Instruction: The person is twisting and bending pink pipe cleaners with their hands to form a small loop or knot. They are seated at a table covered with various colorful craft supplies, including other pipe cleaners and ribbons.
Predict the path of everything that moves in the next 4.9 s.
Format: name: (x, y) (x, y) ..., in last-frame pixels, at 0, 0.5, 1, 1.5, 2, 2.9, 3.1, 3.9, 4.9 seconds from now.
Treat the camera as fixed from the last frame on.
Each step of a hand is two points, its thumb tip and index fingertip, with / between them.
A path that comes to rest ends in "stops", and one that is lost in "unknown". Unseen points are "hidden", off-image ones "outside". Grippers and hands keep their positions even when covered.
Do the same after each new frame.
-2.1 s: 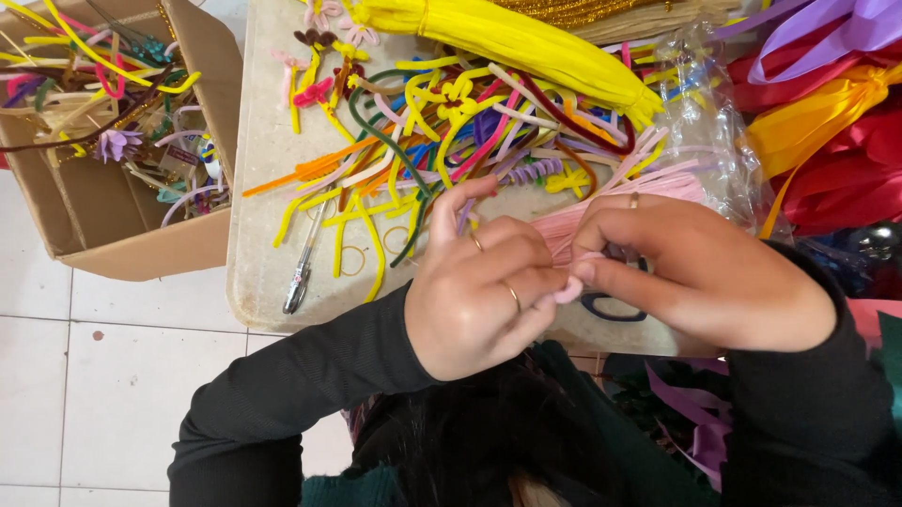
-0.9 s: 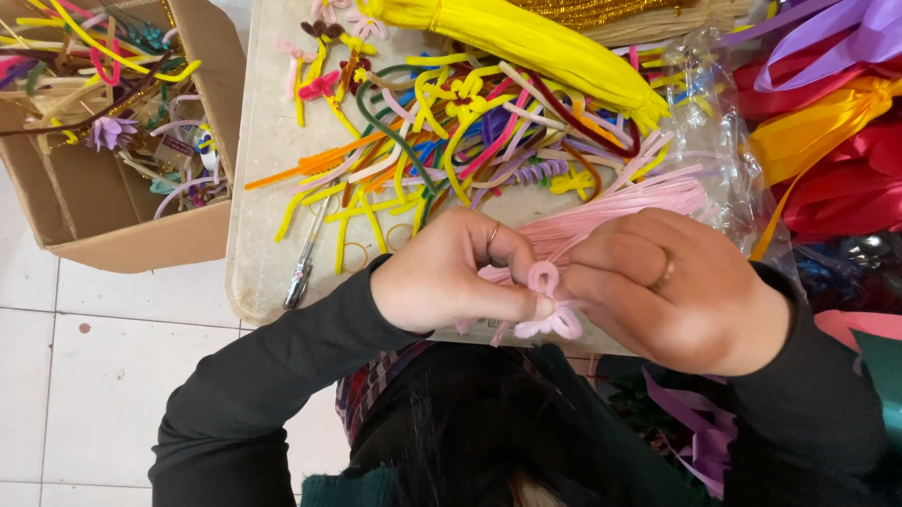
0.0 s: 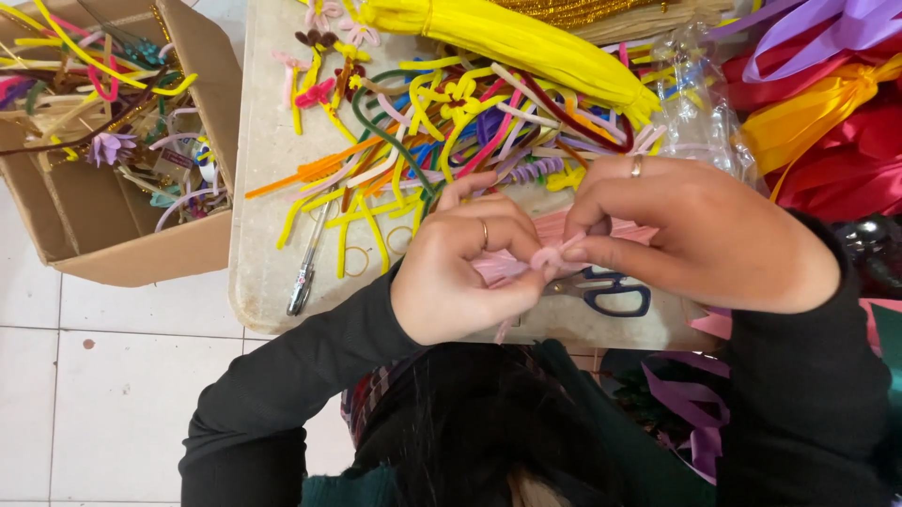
pink pipe cleaner flower: (551, 261) (545, 230) (563, 216) (572, 251) (570, 256) (562, 308) (565, 326) (571, 303) (552, 267)
left hand: (555, 267)/(535, 276) (555, 239)/(543, 242) (560, 230)/(550, 227) (574, 258)/(565, 252) (574, 270)/(571, 254) (564, 311)/(550, 312) (566, 328)/(563, 336) (564, 293)/(547, 306) (556, 277)/(538, 278)
right hand: (575, 254)/(573, 251) (576, 212)/(577, 222) (580, 230)/(575, 181) (594, 248)/(598, 241) (579, 252)/(582, 210) (600, 290)/(576, 288) (589, 311)/(576, 313) (575, 279)/(574, 298) (562, 269)/(569, 263)

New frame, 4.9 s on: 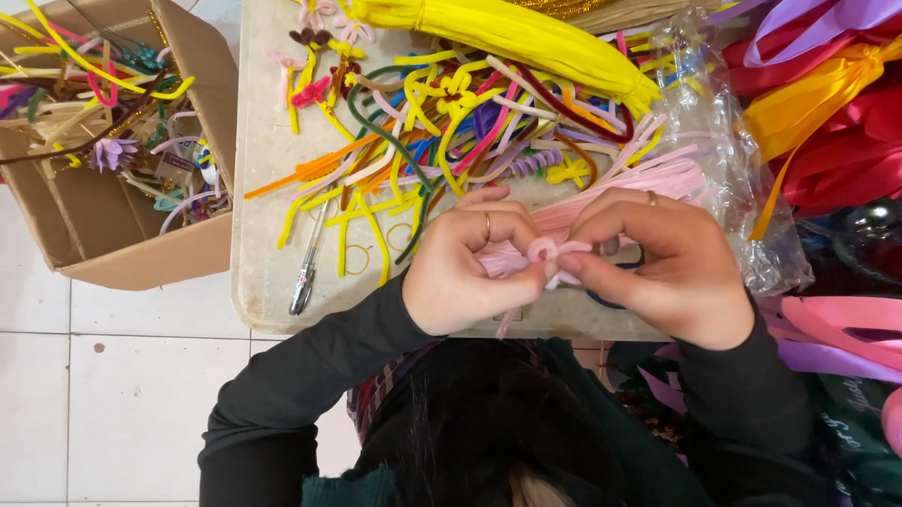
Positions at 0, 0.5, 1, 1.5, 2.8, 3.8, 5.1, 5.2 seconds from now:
pink pipe cleaner flower: (551, 259) (552, 242) (545, 218) (550, 220) (559, 271) (573, 285) (568, 255) (572, 262)
left hand: (555, 269)/(538, 271) (550, 246)/(542, 249) (546, 231)/(543, 223) (554, 242)/(551, 226) (556, 272)/(543, 275) (576, 276)/(549, 289) (567, 259)/(548, 269) (572, 268)/(549, 276)
right hand: (562, 261)/(568, 255) (582, 230)/(569, 201) (555, 230)/(567, 208) (550, 232)/(576, 214) (607, 246)/(592, 235) (576, 271)/(581, 283) (578, 249)/(605, 261) (582, 262)/(593, 258)

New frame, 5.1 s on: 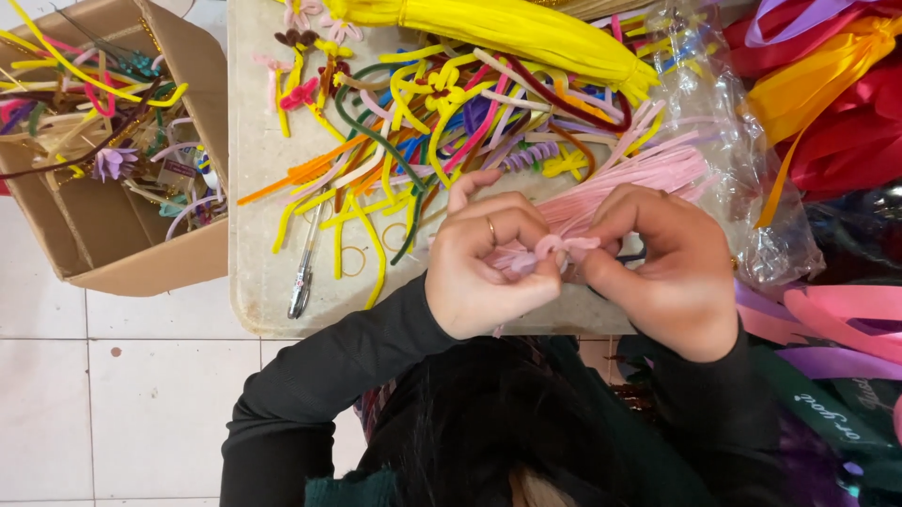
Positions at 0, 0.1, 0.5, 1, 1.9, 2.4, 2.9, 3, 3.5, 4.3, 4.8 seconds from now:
pink pipe cleaner flower: (561, 251) (565, 258) (556, 252) (545, 174) (565, 184) (589, 227) (561, 191) (563, 195) (555, 200) (585, 236) (613, 280)
left hand: (560, 255)/(540, 266) (565, 265)/(541, 273) (559, 259)/(542, 262) (548, 179)/(534, 180) (567, 204)/(555, 188) (573, 240)/(579, 236) (559, 217)/(549, 192) (557, 226)/(549, 196) (552, 214)/(551, 189) (562, 255)/(569, 237) (551, 299)/(595, 277)
right hand: (572, 244)/(599, 256) (576, 257)/(588, 253) (568, 229)/(578, 244) (557, 194)/(582, 180) (577, 192)/(596, 153) (605, 228)/(600, 212) (564, 209)/(587, 200) (564, 203)/(586, 200) (563, 215)/(586, 209) (567, 221)/(580, 233) (618, 277)/(587, 256)

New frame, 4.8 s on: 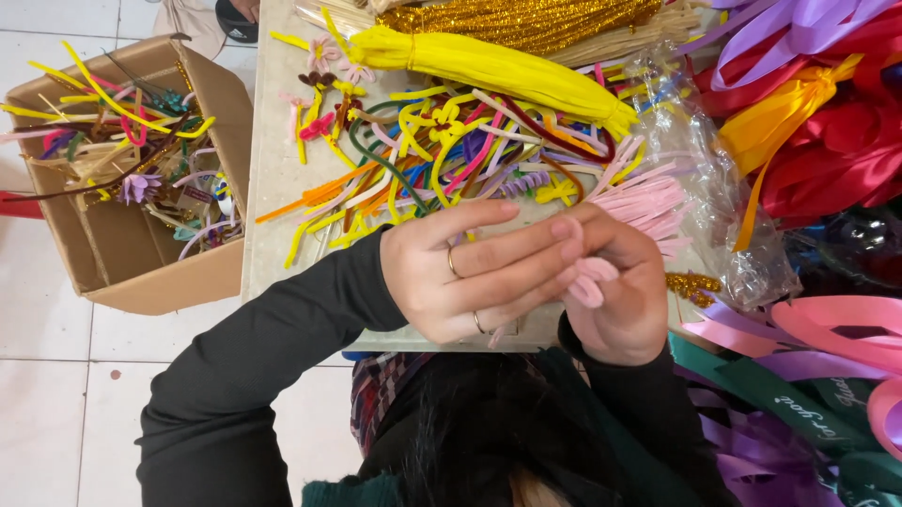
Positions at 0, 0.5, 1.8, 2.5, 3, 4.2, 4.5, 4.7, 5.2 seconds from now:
pink pipe cleaner flower: (589, 279) (593, 298) (558, 214) (549, 206) (545, 201) (520, 204) (520, 212) (536, 200) (537, 196)
left hand: (533, 292)/(571, 274) (579, 315)/(582, 293) (557, 216)/(559, 205) (552, 206)/(509, 149) (544, 203)/(494, 173) (534, 206)/(486, 173) (529, 211)/(510, 179) (542, 202)/(492, 163) (541, 199)/(468, 179)
right hand: (593, 278)/(569, 264) (585, 301)/(590, 291) (571, 228)/(574, 225) (585, 242)/(567, 230) (554, 232)/(553, 230) (534, 192)/(539, 195) (533, 184)/(539, 200) (589, 165)/(556, 166) (570, 191)/(561, 200)

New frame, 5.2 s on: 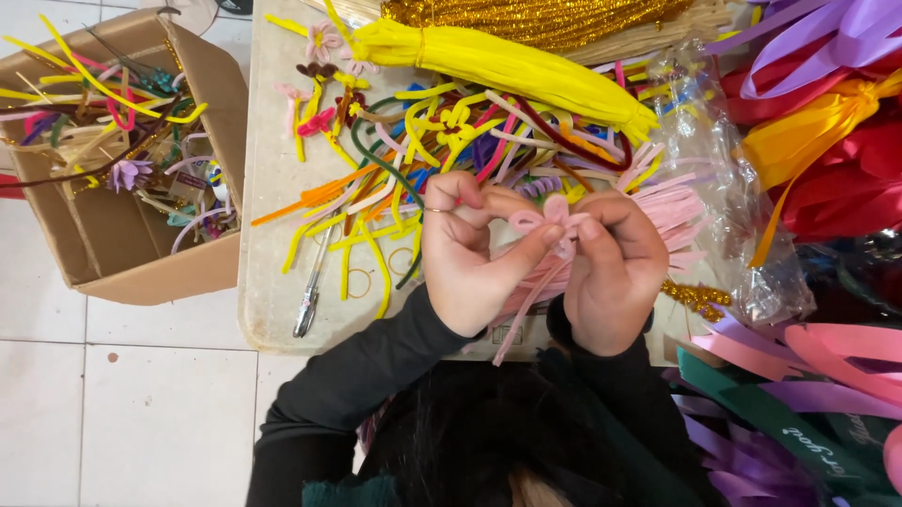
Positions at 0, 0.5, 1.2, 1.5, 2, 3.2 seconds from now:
pink pipe cleaner flower: (552, 225) (541, 202) (542, 203) (541, 210) stops
left hand: (557, 230)/(480, 207) (555, 215)/(525, 178) (548, 218)/(534, 209) (559, 236)/(549, 218) (539, 230)/(535, 219) (540, 225)/(541, 205)
right hand: (588, 220)/(577, 227) (559, 204)/(563, 202) (542, 227)/(552, 201) (553, 215)/(556, 204) (553, 222)/(555, 213) (566, 221)/(565, 214)

